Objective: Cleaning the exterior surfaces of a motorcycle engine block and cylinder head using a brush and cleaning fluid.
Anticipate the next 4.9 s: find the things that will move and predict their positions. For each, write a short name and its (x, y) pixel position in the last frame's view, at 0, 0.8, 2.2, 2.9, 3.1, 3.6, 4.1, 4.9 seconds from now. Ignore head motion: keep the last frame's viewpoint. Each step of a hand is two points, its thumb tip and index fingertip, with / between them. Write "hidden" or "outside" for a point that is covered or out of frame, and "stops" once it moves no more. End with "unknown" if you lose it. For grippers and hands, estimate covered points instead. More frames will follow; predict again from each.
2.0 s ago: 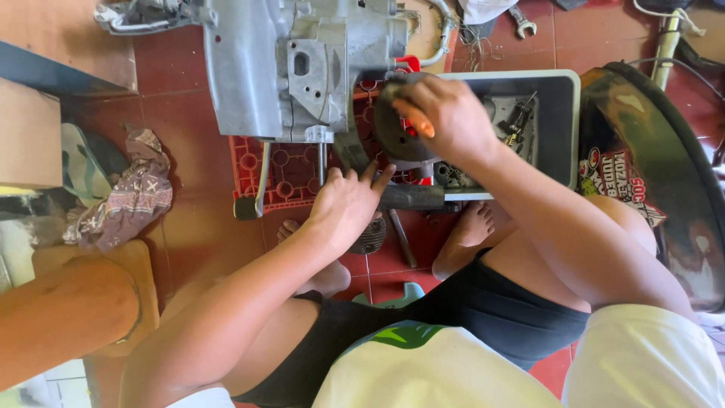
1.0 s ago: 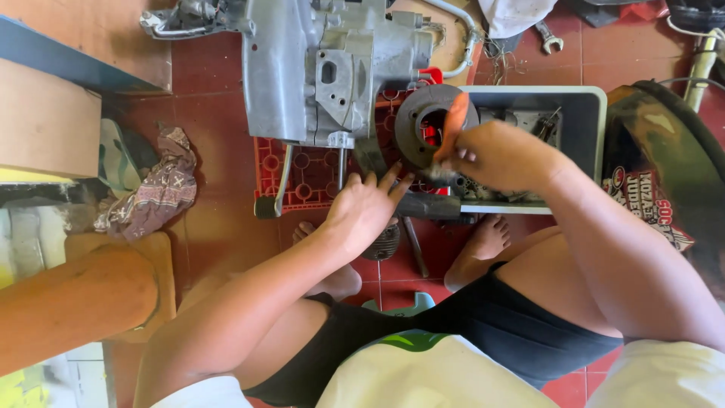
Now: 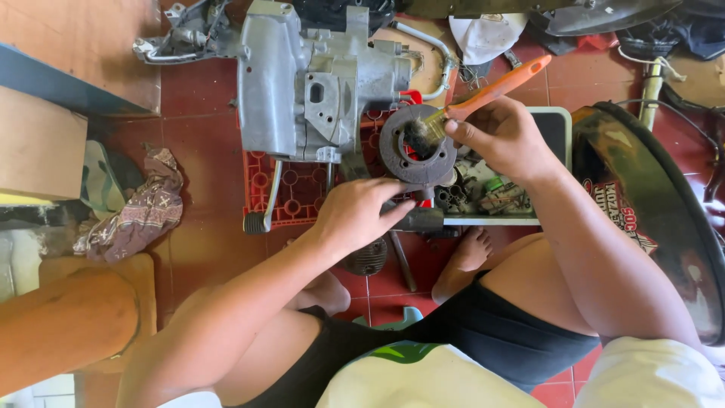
orange-handled paintbrush: (476, 102) (479, 126) (452, 142) (435, 140) (441, 149) (449, 146) (440, 163) (448, 162)
left hand: (408, 204)/(402, 189) (416, 159)/(415, 137) (402, 201)/(404, 166) (385, 223)/(397, 179) (383, 223)/(395, 177) (384, 221)/(398, 176) (380, 220)/(396, 174) (386, 223)/(399, 177)
right hand: (451, 127)/(454, 121) (459, 142)/(454, 132) (438, 159)/(445, 142) (424, 163)/(434, 151) (429, 162)/(437, 149) (426, 168)/(437, 160) (425, 174)/(437, 167) (438, 173)/(439, 164)

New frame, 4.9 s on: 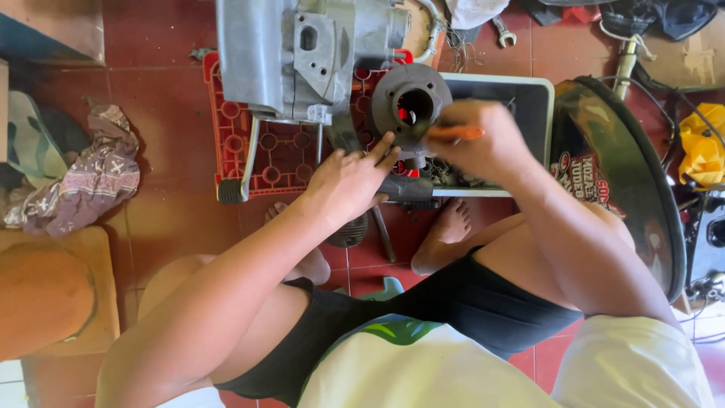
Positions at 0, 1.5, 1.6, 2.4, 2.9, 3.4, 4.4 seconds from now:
orange-handled paintbrush: (447, 133) (478, 37) (473, 58) (410, 128) (478, 88) (456, 122) (425, 97)
silver engine crankcase: (306, 48) (306, 48) (306, 48) (306, 48) (306, 48) (306, 48) (318, 57)
left hand: (378, 197)/(393, 149) (377, 239)/(393, 195) (375, 236)/(391, 193) (376, 241)/(388, 197) (374, 236)/(386, 194) (354, 199)/(361, 150) (296, 130)/(272, 113)
right hand: (436, 145)/(437, 135) (448, 61)/(459, 63) (450, 65)/(462, 72) (400, 107)/(409, 107) (462, 101)/(478, 98) (442, 150)/(449, 139) (440, 130)/(445, 99)

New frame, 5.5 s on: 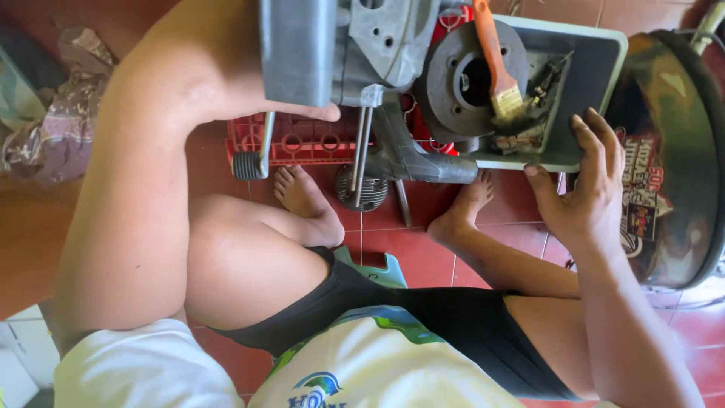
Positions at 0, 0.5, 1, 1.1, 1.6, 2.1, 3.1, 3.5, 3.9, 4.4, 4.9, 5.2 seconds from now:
orange-handled paintbrush: (495, 62) (495, 62) (495, 62) (495, 62) (495, 62) (495, 62) (495, 62) (495, 62) (535, 32) (534, 28) (527, 55) (554, 109)
dark cast-iron cylinder barrel: (472, 82) (472, 82) (472, 82) (472, 82) (472, 82) (472, 82) (472, 82) (472, 82) (512, 95) (511, 98) (513, 118) (531, 155)
silver engine crankcase: (357, 28) (375, 47) (393, 25) (393, 21) (406, 8) outside (448, 52) stops
left hand: (317, 116)/(308, 53) (338, 89)/(298, 44) (326, 78)/(304, 46) (328, 83)/(303, 49) (338, 103)/(330, 42) (342, 89)/(329, 55) (298, 183)/(307, 112) (300, 172)/(294, 133) (294, 155)/(287, 106) (302, 150)/(290, 94) (291, 166)/(280, 109) (270, 160)/(253, 106)
right hand: (532, 169)/(576, 122) (473, 228)/(480, 218) (407, 198)/(420, 189) (406, 195)/(421, 187) (404, 200)/(420, 184) (414, 184)/(426, 172) (415, 229)/(424, 208) (468, 108)/outside (444, 117)/outside (459, 114)/(541, 4) (471, 136)/(548, 23) (485, 164)/(570, 73)

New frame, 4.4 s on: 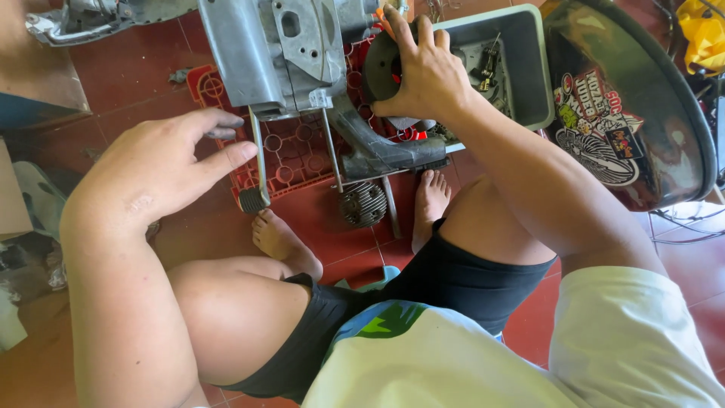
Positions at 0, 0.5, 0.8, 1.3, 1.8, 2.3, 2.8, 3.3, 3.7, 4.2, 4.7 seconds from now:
orange-handled paintbrush: (391, 23) (389, 39) (415, 60) (416, 189) (321, 213) (311, 199) (310, 192) (318, 191) (316, 193) (314, 223) (314, 223)
dark cast-iron cylinder barrel: (399, 73) (403, 82) (418, 93) (419, 210) (340, 225) (317, 213) (318, 210) (323, 203) (322, 199) (316, 222) (316, 222)
silver engine crankcase: (289, 36) (289, 36) (289, 36) (289, 36) (289, 36) (289, 36) (289, 36) (289, 36) (289, 36) (289, 36) (281, 55)
left hand: (243, 152)/(229, 125) (240, 166)/(225, 137) (226, 170)/(209, 144) (244, 165)/(218, 151) (244, 181)/(217, 162) (242, 196)/(226, 140) (239, 190)/(226, 134) (245, 191)/(229, 135) (252, 196)/(238, 141) (236, 120)/(202, 83) (258, 94)/(250, 92)
right hand: (382, 108)/(389, 7) (395, 117)/(395, 15) (410, 129)/(415, 34) (430, 242)/(416, 168) (348, 250)/(316, 202) (314, 240)/(307, 189) (309, 237)/(307, 184) (306, 225)/(322, 172) (302, 222)/(324, 170) (365, 193)/(374, 188) (342, 57)/(339, 37)

